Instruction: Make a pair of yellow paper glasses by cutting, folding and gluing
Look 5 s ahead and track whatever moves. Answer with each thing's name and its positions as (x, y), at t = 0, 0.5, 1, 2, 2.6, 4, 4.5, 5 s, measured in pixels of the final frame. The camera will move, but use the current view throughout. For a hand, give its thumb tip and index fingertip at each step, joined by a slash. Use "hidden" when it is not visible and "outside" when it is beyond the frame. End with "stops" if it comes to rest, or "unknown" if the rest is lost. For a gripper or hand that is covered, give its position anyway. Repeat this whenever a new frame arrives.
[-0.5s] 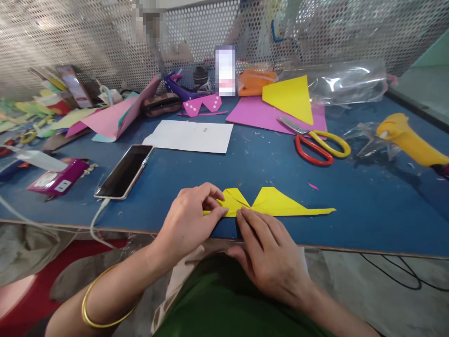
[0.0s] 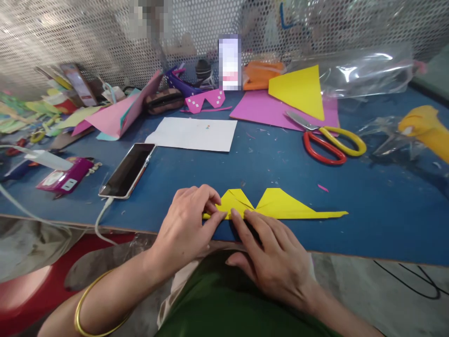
left hand: (219, 208)/(218, 206) (208, 213)/(212, 216) (230, 238)/(228, 216) (188, 222)/(192, 215) (198, 216)/(199, 218) (231, 245)/(232, 216) (264, 256)/(256, 216) (253, 246)/(257, 216)
right hand: (230, 253)/(235, 215) (230, 247)/(234, 215) (236, 240)/(234, 216) (236, 240)/(236, 214) (235, 245)/(236, 215) (284, 242)/(285, 213) (305, 233)/(310, 209) (249, 257)/(258, 215)

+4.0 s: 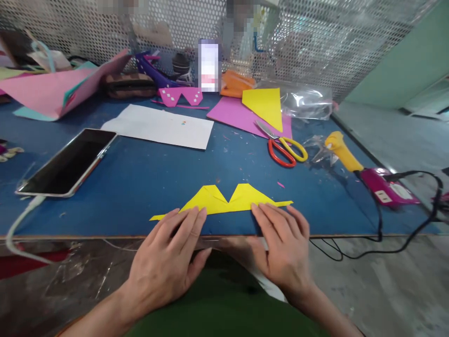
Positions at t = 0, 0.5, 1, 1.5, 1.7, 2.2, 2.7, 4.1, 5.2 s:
folded yellow paper glasses: (229, 206) (229, 206) (228, 205) (228, 204) (228, 206) (228, 210) (228, 205) (217, 160) (222, 138)
left hand: (205, 242)/(207, 212) (236, 248)/(230, 211) (226, 240)/(230, 211) (233, 238)/(236, 209) (234, 242)/(235, 211) (198, 241)/(196, 214) (210, 253)/(224, 218) (210, 155)/(214, 161) (220, 135)/(221, 142)
right hand: (252, 232)/(254, 207) (268, 223)/(272, 202) (223, 249)/(231, 210) (281, 232)/(287, 205) (259, 238)/(281, 202) (224, 253)/(234, 212) (220, 252)/(230, 211) (263, 155)/(257, 166) (262, 113)/(253, 128)

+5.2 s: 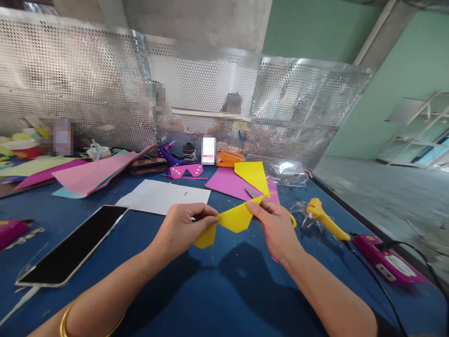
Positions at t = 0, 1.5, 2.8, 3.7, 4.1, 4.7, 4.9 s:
folded yellow paper glasses: (218, 219) (231, 254) stops
left hand: (216, 217)/(218, 220) (221, 319)/(228, 311) (228, 296)/(233, 303) (226, 289)/(230, 300) (217, 311)/(229, 305) (213, 307)/(227, 304) (224, 297)/(228, 300)
right hand: (247, 201)/(244, 209) (246, 304)/(238, 299) (240, 302)/(233, 305) (246, 291)/(238, 300) (247, 290)/(239, 297) (247, 294)/(239, 298) (247, 293)/(237, 294)

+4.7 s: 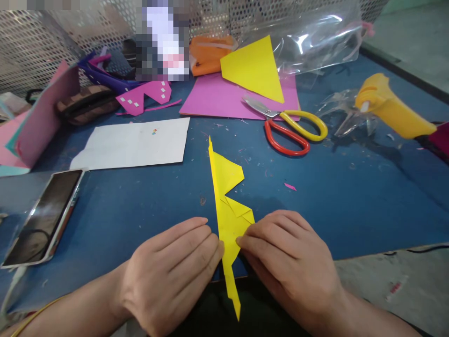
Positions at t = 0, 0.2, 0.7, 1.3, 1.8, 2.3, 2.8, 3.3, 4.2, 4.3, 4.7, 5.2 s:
left hand: (204, 259)/(222, 250) (216, 248)/(223, 246) (222, 237)/(227, 244) (219, 227)/(212, 241) (222, 229)/(212, 242) (223, 226)/(215, 238) (224, 226)/(211, 238) (220, 227)/(212, 241) (225, 250)/(233, 224) (227, 260)/(233, 226) (239, 293)/(233, 234) (241, 287)/(237, 241)
right hand: (244, 244)/(236, 244) (244, 243)/(232, 242) (243, 235)/(242, 242) (242, 232)/(246, 244) (252, 237)/(250, 243) (241, 230)/(249, 243) (241, 230)/(252, 246) (240, 229)/(250, 242) (241, 229)/(249, 239) (241, 229)/(249, 239) (243, 228)/(252, 242) (242, 228)/(248, 239)

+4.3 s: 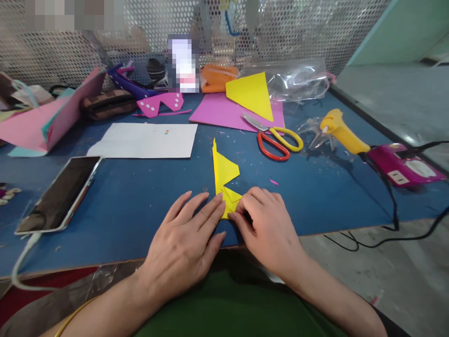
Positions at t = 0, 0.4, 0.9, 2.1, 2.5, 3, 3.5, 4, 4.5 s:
folded yellow paper glasses: (220, 187) (220, 189) (219, 188) (220, 187) (220, 187) (219, 186) (215, 174) stops
left hand: (222, 231)/(228, 207) (229, 260)/(227, 215) (231, 253)/(231, 218) (216, 250)/(225, 226) (224, 243)/(226, 218) (221, 240)/(227, 221) (213, 212)/(223, 203) (207, 229)/(218, 211) (212, 222)/(219, 205)
right hand: (234, 212)/(240, 219) (236, 211)/(242, 221) (235, 211)/(239, 220) (234, 245)/(222, 229) (244, 243)/(232, 229) (244, 235)/(231, 222) (232, 211)/(222, 203) (226, 220)/(216, 214) (234, 222)/(225, 206)

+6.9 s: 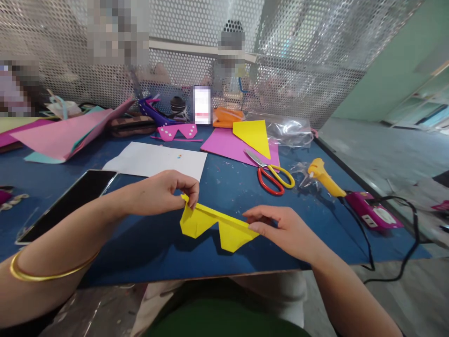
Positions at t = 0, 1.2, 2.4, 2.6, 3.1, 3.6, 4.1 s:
folded yellow paper glasses: (218, 218) (224, 205) (237, 209) stops
left hand: (177, 204)/(189, 209) (234, 240)/(240, 224) (232, 234)/(231, 242) (233, 234)/(233, 240) (234, 235)/(233, 243) (232, 237)/(234, 241) (232, 234)/(234, 239)
right hand: (250, 222)/(243, 219) (239, 228)/(242, 211) (252, 239)/(244, 241) (250, 237)/(245, 242) (252, 236)/(243, 239) (252, 240)/(246, 242) (253, 235)/(245, 239)

